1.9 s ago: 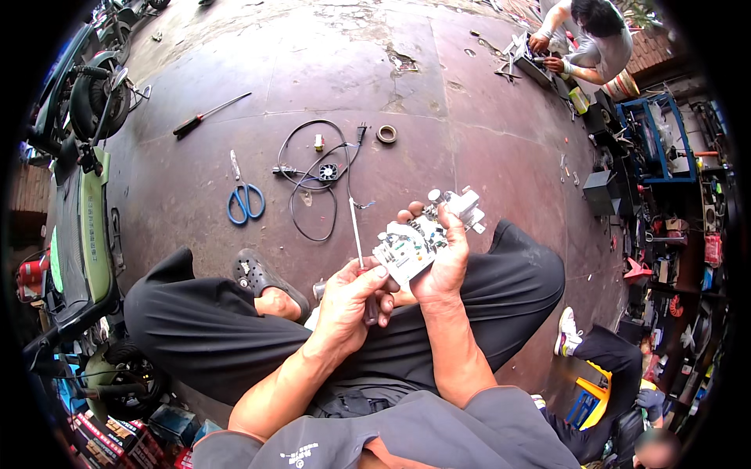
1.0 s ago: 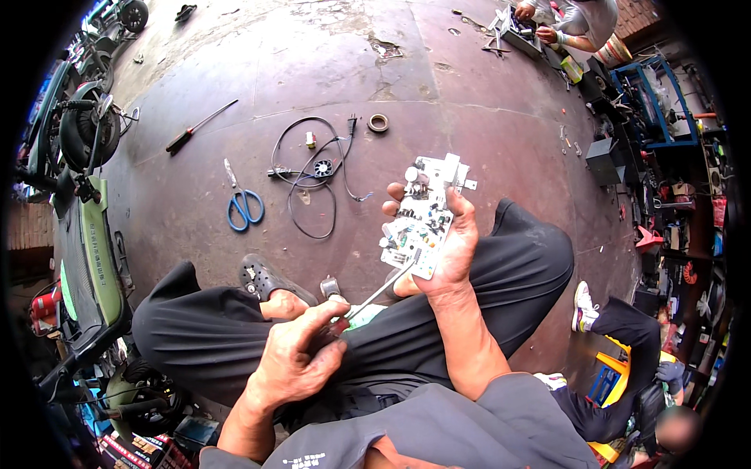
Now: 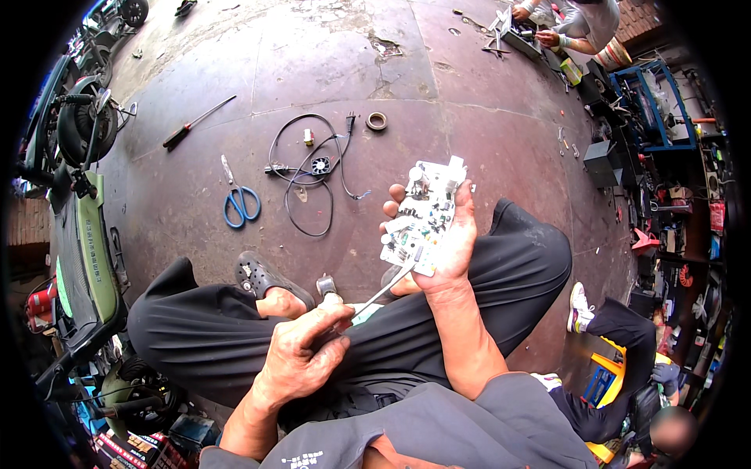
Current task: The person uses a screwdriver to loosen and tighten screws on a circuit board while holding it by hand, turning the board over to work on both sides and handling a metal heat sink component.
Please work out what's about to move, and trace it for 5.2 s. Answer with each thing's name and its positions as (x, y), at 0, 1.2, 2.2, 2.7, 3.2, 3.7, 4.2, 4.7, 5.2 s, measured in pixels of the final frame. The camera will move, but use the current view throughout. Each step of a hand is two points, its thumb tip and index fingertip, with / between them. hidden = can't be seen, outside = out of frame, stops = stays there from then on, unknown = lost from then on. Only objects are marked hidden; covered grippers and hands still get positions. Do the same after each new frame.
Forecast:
red-handled screwdriver: (358, 311) (374, 312) (363, 307) (361, 305) (329, 301) (326, 301) (318, 299) (367, 308) (370, 298)
left hand: (343, 344)/(349, 313) (365, 347)/(365, 320) (356, 343)/(354, 310) (355, 340)/(353, 308) (322, 337)/(313, 309) (309, 336)/(306, 308) (307, 339)/(298, 308) (363, 338)/(368, 316) (366, 317)/(375, 313)
right hand: (469, 186)/(420, 176) (471, 186)/(422, 174) (480, 198)/(435, 174) (480, 205)/(431, 175) (467, 191)/(427, 180) (462, 190)/(419, 180) (478, 187)/(421, 170) (489, 209)/(412, 181) (432, 222)/(393, 180)

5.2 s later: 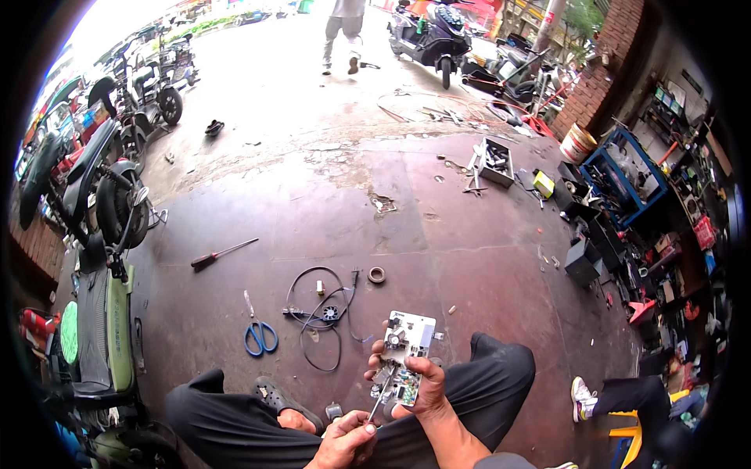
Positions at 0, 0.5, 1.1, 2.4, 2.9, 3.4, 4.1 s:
green circuit board with metal heat sink: (404, 356) (406, 356) (413, 351) (399, 358) (380, 351) (370, 357) (370, 359)
red-handled screwdriver: (373, 413) (377, 409) (363, 410) (378, 372) (348, 366) (330, 365) (332, 371)
left hand: (370, 425)/(377, 424) (376, 422)/(382, 425) (363, 423)/(365, 423) (394, 391)/(383, 375) (363, 386)/(359, 376) (337, 373)/(337, 369) (352, 381)/(344, 373)
right hand: (415, 357)/(388, 330) (405, 358)/(386, 345) (421, 336)/(401, 330) (426, 335)/(386, 336) (405, 340)/(388, 333) (386, 348)/(384, 331) (387, 355)/(383, 332)

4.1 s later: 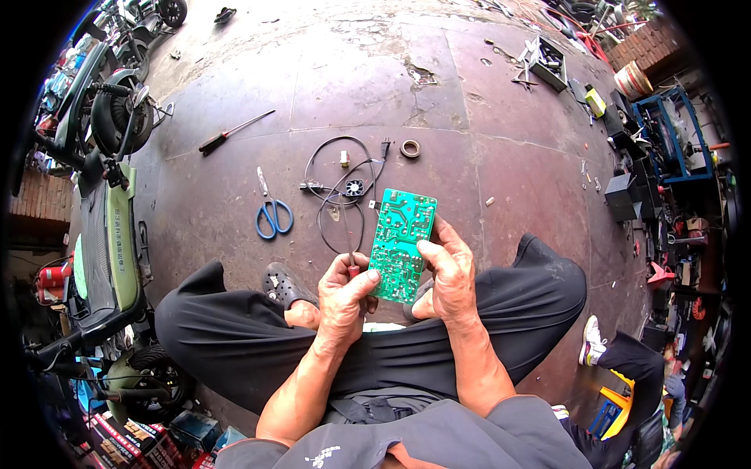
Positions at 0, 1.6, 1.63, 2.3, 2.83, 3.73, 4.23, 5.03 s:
green circuit board with metal heat sink: (401, 245) (403, 245) (403, 245) (394, 244) (394, 245) (392, 245) (419, 237) (427, 237)
red-handled screwdriver: (352, 258) (357, 262) (357, 262) (351, 264) (350, 264) (350, 264) (368, 265) (366, 302)
left hand: (376, 272)/(367, 262) (380, 277)/(369, 268) (382, 278)/(370, 268) (371, 271)/(362, 262) (373, 274)/(363, 264) (373, 274)/(364, 264) (384, 284)/(377, 261) (357, 335)/(358, 305)
right hand: (424, 242)/(419, 213) (399, 251)/(412, 209) (399, 251)/(413, 209) (414, 247)/(408, 212) (396, 264)/(408, 212) (403, 263)/(406, 210) (433, 232)/(434, 204) (442, 232)/(447, 202)

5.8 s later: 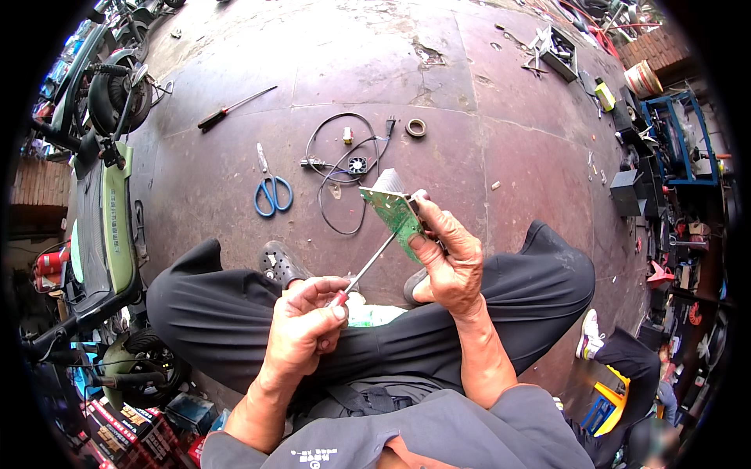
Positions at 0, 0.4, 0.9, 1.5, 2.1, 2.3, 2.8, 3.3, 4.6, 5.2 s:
green circuit board with metal heat sink: (397, 217) (408, 220) (418, 224) (403, 225) (388, 232) (388, 229) (394, 231) (393, 226) (392, 276) (367, 256)
red-handled screwdriver: (352, 285) (360, 283) (350, 264) (352, 259) (357, 274) (360, 270) (387, 264) (371, 262) (329, 264) (358, 188)
left hand: (342, 313)/(346, 284) (347, 311)/(351, 285) (344, 297)/(338, 265) (348, 293)/(340, 261) (368, 302)/(368, 277) (371, 298)/(369, 274) (403, 284)/(392, 264) (384, 281)/(380, 266) (321, 270)/(326, 260) (372, 245)/(346, 217)
right hand: (412, 238)/(419, 201) (426, 218)/(430, 186) (432, 221)/(436, 189) (416, 232)/(421, 193) (403, 243)/(414, 207) (402, 235)/(409, 213) (413, 222)/(400, 222) (399, 231)/(401, 225) (406, 269)/(378, 248) (383, 256)/(379, 228)

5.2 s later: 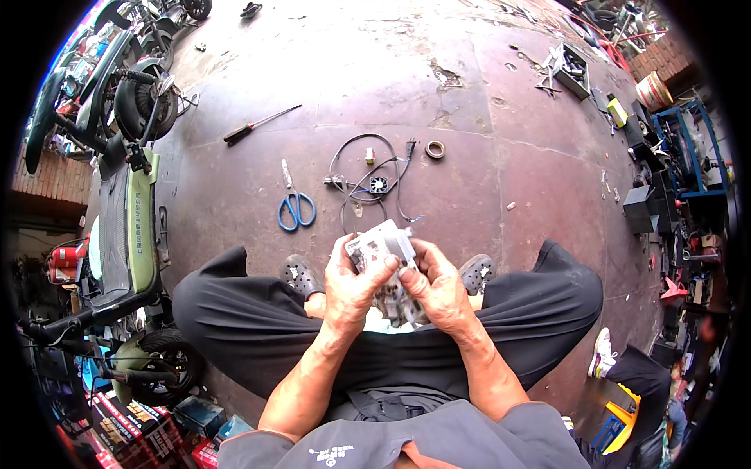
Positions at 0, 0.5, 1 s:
green circuit board with metal heat sink: (387, 270) (398, 277) (406, 287)
red-handled screwdriver: (381, 206) (376, 226) (390, 230)
left hand: (393, 260)/(369, 233) (416, 276)/(386, 241) (401, 277)/(400, 247)
right hand: (402, 270)/(400, 245) (417, 259)/(417, 233) (440, 240)/(418, 251)

